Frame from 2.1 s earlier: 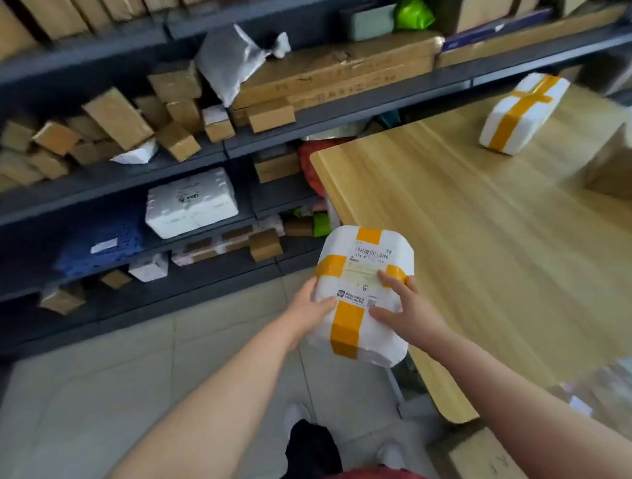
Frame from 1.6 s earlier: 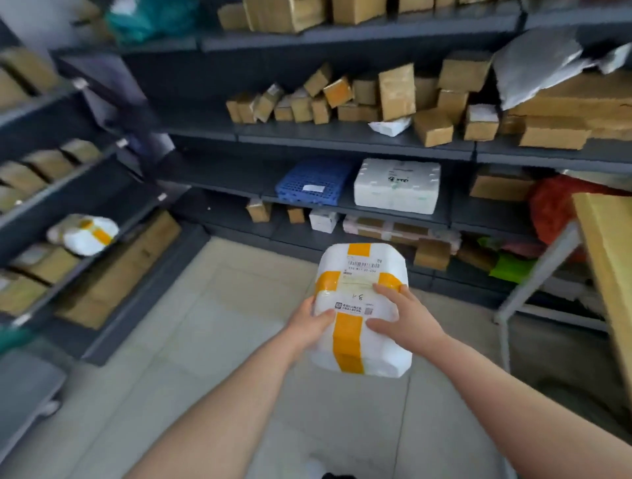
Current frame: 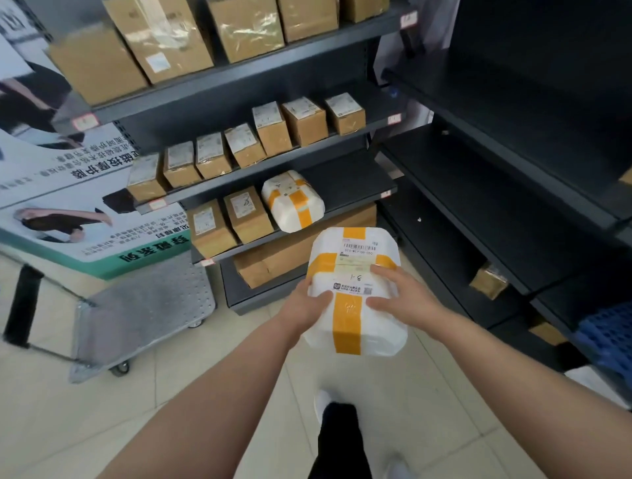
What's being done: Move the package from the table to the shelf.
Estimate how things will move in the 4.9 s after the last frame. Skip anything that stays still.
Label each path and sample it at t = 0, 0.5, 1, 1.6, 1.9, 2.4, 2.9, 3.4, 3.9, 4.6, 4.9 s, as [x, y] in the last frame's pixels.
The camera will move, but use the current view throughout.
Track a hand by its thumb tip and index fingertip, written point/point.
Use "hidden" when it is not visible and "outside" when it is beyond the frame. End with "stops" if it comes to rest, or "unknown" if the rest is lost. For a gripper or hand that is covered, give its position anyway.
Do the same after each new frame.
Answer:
rounded white foam box with orange tape: [354, 288] [348, 223] [355, 189] [339, 178] [336, 178] [333, 179] [333, 179] [333, 179] hidden hidden hidden
left hand: [332, 288]/[313, 276] [331, 220]/[321, 218] [344, 189]/[330, 187] [336, 193]/[333, 174] [331, 192]/[328, 171] [337, 202]/[339, 192] [362, 222]/[370, 217] [475, 333]/[506, 339] unknown
right hand: [368, 299]/[373, 263] [358, 223]/[363, 205] [368, 187]/[368, 174] [357, 182]/[348, 173] [353, 184]/[343, 170] [375, 200]/[366, 192] [402, 235]/[402, 221] [534, 425]/[558, 411] unknown

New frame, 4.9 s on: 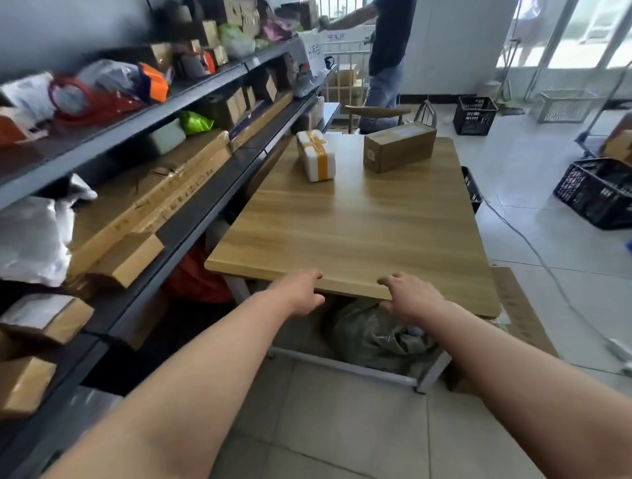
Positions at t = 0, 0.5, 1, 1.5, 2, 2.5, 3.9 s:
long white foam box with orange tape: [316, 155] [316, 155] [316, 155] [315, 152] [318, 154] [327, 176] [340, 200]
left hand: [324, 293]/[322, 271] [311, 221]/[309, 206] [303, 173]/[301, 164] [310, 149]/[306, 142] [311, 156]/[308, 147] [319, 180]/[315, 168] [331, 205]/[324, 197]
right hand: [380, 301]/[376, 276] [352, 219]/[352, 205] [339, 169]/[341, 161] [321, 150]/[327, 144] [320, 153]/[327, 147] [327, 177]/[337, 172] [349, 204]/[351, 192]

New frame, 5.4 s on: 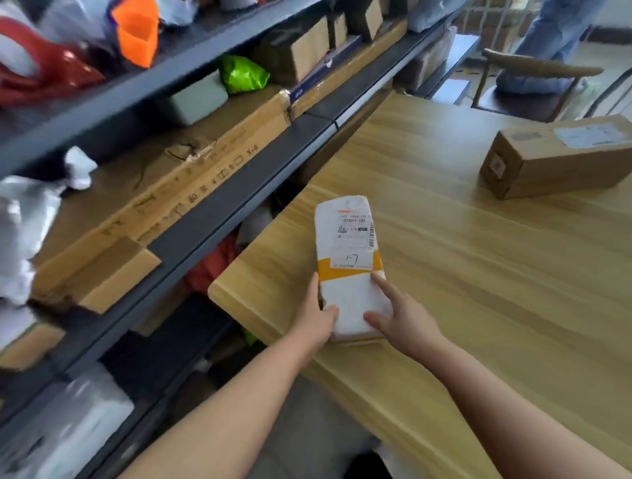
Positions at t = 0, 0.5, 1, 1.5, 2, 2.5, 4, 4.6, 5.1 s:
long white foam box with orange tape: [351, 267] [112, 463] hidden hidden hidden hidden hidden hidden hidden
left hand: [336, 305]/[321, 269] outside/[88, 459] outside unknown
right hand: [366, 311]/[374, 268] outside/[153, 425] outside unknown

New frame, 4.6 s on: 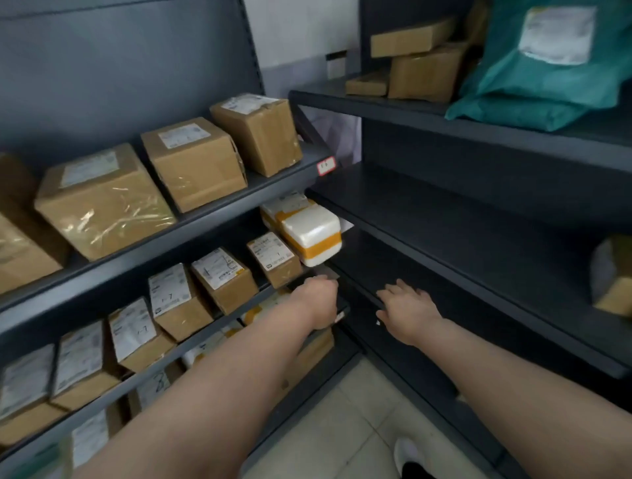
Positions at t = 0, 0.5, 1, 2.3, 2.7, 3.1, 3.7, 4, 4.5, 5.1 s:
left hand: [332, 305]/[332, 287] outside unknown
right hand: [378, 308]/[379, 290] outside unknown

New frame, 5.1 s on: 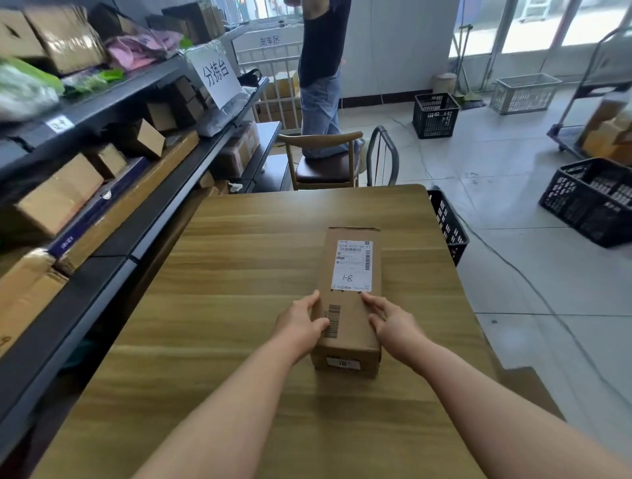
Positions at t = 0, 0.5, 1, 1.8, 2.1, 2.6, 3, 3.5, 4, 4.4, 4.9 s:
long cardboard box with white label: [349, 296] [352, 396] outside outside outside hidden hidden hidden hidden hidden hidden
left hand: [326, 318]/[315, 287] [330, 453]/[309, 400] outside outside outside unknown
right hand: [369, 314]/[358, 291] [392, 433]/[369, 400] outside outside outside unknown

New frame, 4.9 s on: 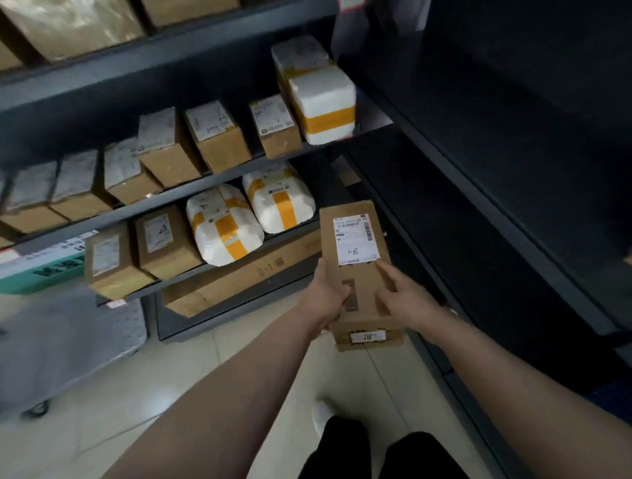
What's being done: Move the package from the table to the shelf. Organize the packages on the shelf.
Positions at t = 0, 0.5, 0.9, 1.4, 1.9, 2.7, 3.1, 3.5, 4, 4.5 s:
long cardboard box with white label: [358, 273] [352, 197] [334, 179] [328, 178] [324, 184] [324, 184] [324, 184] [324, 184] hidden hidden
left hand: [347, 284]/[339, 259] [341, 210]/[330, 194] [338, 218]/[328, 196] [317, 206]/[317, 183] [308, 224]/[306, 207] [215, 216]/[214, 200] [129, 191]/[127, 168] [20, 145]/[10, 118] outside outside
right hand: [378, 287]/[377, 253] [365, 209]/[363, 188] [357, 206]/[346, 190] [348, 198]/[333, 182] [349, 207]/[336, 193] [271, 196]/[255, 186] [201, 163]/[185, 157] [86, 108]/[57, 101] outside outside

